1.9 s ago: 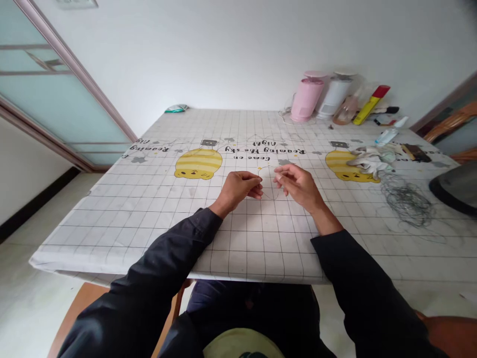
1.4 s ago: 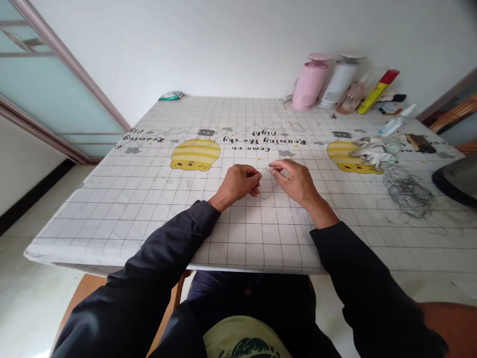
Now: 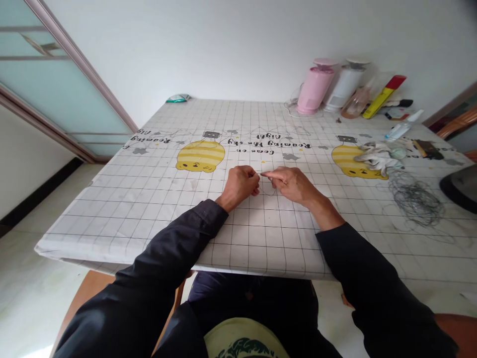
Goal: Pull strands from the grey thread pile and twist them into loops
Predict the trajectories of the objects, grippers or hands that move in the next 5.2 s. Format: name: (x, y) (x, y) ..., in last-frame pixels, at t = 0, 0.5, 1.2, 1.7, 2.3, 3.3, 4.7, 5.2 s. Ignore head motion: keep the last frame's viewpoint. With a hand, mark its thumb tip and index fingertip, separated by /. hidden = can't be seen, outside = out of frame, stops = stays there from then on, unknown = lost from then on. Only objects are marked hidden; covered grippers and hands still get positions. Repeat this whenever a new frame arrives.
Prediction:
thin grey thread strand: (261, 176) (263, 179) (262, 173) (265, 169) (272, 169) (276, 164) (363, 134) hidden
left hand: (257, 178)/(257, 183) (256, 179)/(256, 185) (253, 167)/(254, 169) (255, 173)/(259, 175) (266, 184)/(261, 184) (261, 169)/(258, 164) (262, 175)/(258, 168) (261, 175)/(256, 172)

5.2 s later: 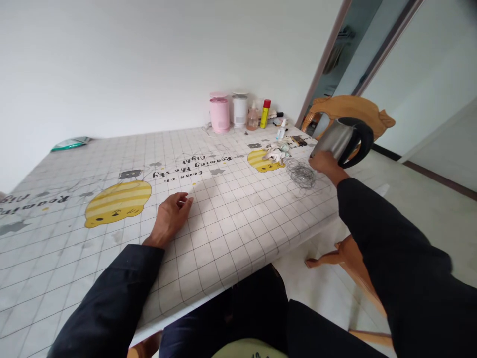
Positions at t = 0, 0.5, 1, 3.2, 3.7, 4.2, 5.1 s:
thin grey thread strand: hidden hidden hidden (306, 174) (312, 170) (318, 166) (266, 157)

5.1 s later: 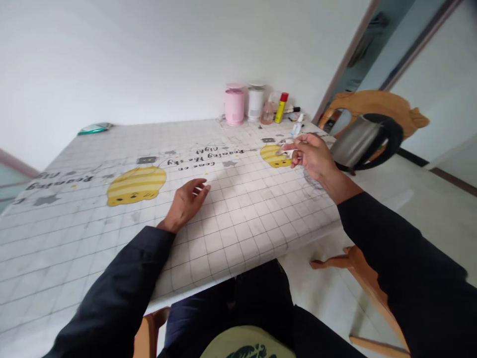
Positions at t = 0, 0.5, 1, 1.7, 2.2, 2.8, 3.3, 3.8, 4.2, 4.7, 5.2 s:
thin grey thread strand: (282, 150) (210, 176) (206, 183) (207, 188) (207, 189) (208, 183) (207, 184) (205, 185) (208, 186) (207, 184) (205, 184)
left hand: (210, 187)/(207, 183) (201, 177)/(205, 179) (201, 182)/(206, 187) (204, 186)/(209, 194) (207, 187)/(208, 200) (196, 173)/(205, 192) (203, 187)/(206, 193) (200, 187)/(201, 196) (204, 189)/(205, 201) (204, 188)/(208, 194) (202, 190)/(206, 200)
right hand: (291, 139)/(297, 142) (211, 170)/(218, 172) (210, 178)/(208, 182) (209, 184)/(210, 184) (208, 181)/(211, 187) (215, 176)/(211, 181) (210, 183)/(209, 188) (210, 187)/(217, 195) (211, 186)/(220, 193) (209, 183)/(213, 192) (206, 185)/(204, 195)

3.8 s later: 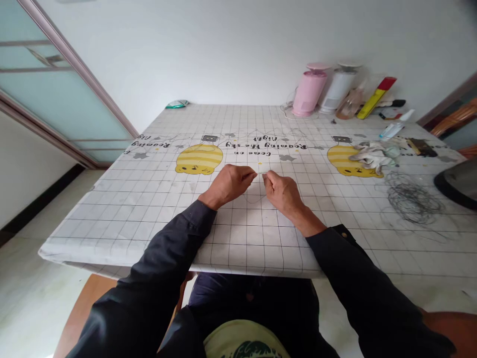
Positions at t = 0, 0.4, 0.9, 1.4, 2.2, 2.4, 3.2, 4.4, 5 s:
left hand: (255, 175)/(253, 185) (259, 178)/(256, 191) (258, 177)/(261, 184) (255, 178)/(256, 189) (258, 180)/(260, 179) (258, 180)/(259, 181) (257, 181)/(261, 180) (265, 176)/(263, 170) (263, 177)/(263, 181)
right hand: (264, 177)/(269, 188) (265, 176)/(273, 187) (264, 173)/(266, 183) (260, 174)/(255, 184) (261, 180)/(261, 188) (261, 181)/(262, 189) (261, 180)/(260, 190) (272, 163)/(274, 168) (268, 173)/(263, 175)

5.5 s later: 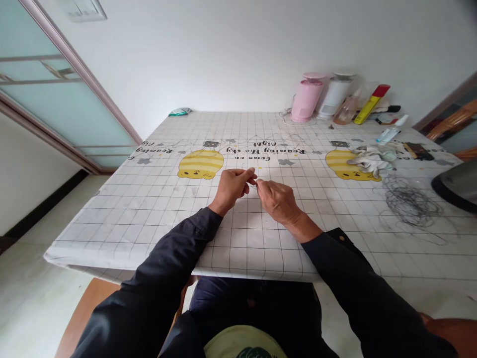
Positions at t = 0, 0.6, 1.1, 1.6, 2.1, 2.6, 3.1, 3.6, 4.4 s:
thin grey thread strand: (256, 179) (256, 182) (264, 176) (265, 173) (270, 177) (270, 173) (270, 176) (263, 185) (259, 185)
left hand: (256, 168)/(257, 180) (256, 173)/(255, 177) (264, 171)/(262, 182) (259, 171)/(252, 177) (260, 175)/(263, 178) (258, 175)/(260, 179) (258, 175)/(261, 180) (260, 188)/(263, 197) (258, 186)/(259, 198)
right hand: (260, 184)/(258, 192) (259, 189)/(255, 192) (268, 179)/(267, 181) (270, 175)/(271, 178) (273, 174)/(276, 175) (278, 170)/(281, 171) (286, 161)/(282, 173) (264, 181)/(260, 177) (265, 187)/(261, 186)

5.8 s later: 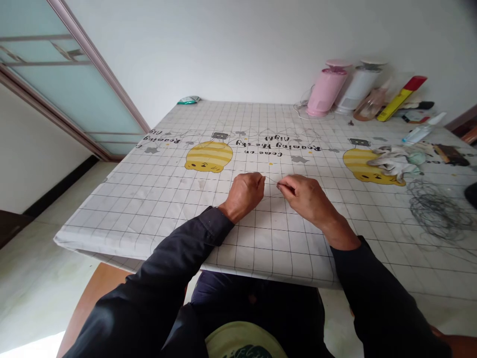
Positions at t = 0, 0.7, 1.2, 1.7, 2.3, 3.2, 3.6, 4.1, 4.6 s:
thin grey thread strand: (271, 181) (274, 173) (278, 170) (275, 171) (279, 172) stops
left hand: (263, 178)/(254, 191) (259, 166)/(258, 181) (269, 167)/(267, 180) (267, 171)/(264, 181) (265, 167)/(263, 176) (272, 179)/(275, 184) (275, 178)/(274, 183) (280, 194)/(278, 193) (278, 189)/(274, 195)
right hand: (278, 185)/(281, 195) (286, 169)/(286, 188) (291, 170)/(287, 169) (293, 175)/(282, 174) (292, 169)/(291, 174) (289, 175)/(282, 175) (290, 175)/(283, 176) (292, 172)/(285, 173) (292, 173)/(284, 172)

